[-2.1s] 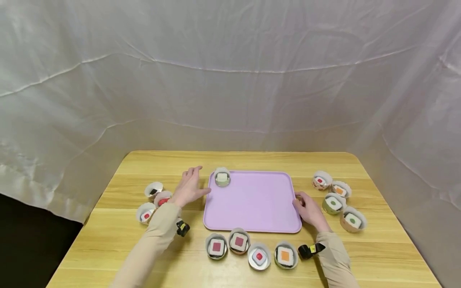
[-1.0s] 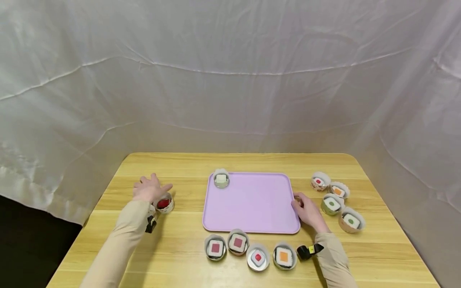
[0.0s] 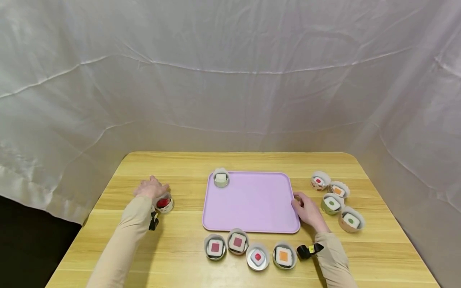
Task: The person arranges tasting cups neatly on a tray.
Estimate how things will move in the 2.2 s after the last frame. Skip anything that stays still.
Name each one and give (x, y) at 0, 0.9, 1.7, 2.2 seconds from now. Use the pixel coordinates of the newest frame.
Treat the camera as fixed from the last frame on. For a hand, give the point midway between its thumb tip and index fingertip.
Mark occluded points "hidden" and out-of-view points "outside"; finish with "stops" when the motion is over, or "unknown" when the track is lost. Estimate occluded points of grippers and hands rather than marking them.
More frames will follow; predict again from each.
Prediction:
white tasting cup with black-wrapped sushi piece: hidden (156, 186) (166, 175) (176, 171)
left hand: (161, 182) (159, 184) (171, 174) (181, 171)

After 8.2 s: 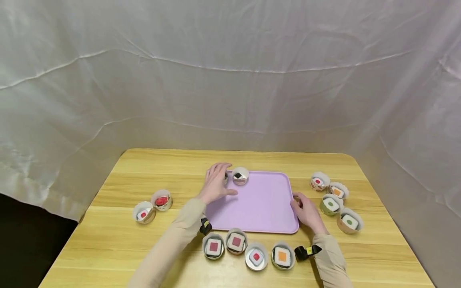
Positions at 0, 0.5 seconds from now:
left hand: (236, 178) (213, 181)

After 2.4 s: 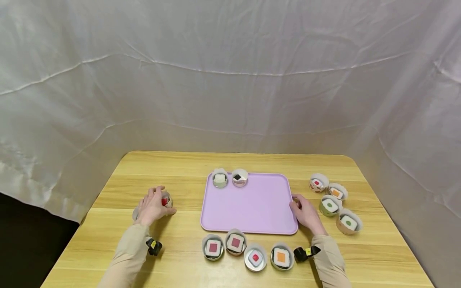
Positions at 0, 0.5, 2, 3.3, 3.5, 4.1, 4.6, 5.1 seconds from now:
tasting cup with red-topped sushi piece: (164, 201) (164, 201) (175, 190) (205, 183) (209, 184) (223, 183) (232, 181) (241, 179)
left hand: (172, 199) (171, 200) (179, 190) (209, 184) (214, 185) (228, 183) (236, 180) (244, 179)

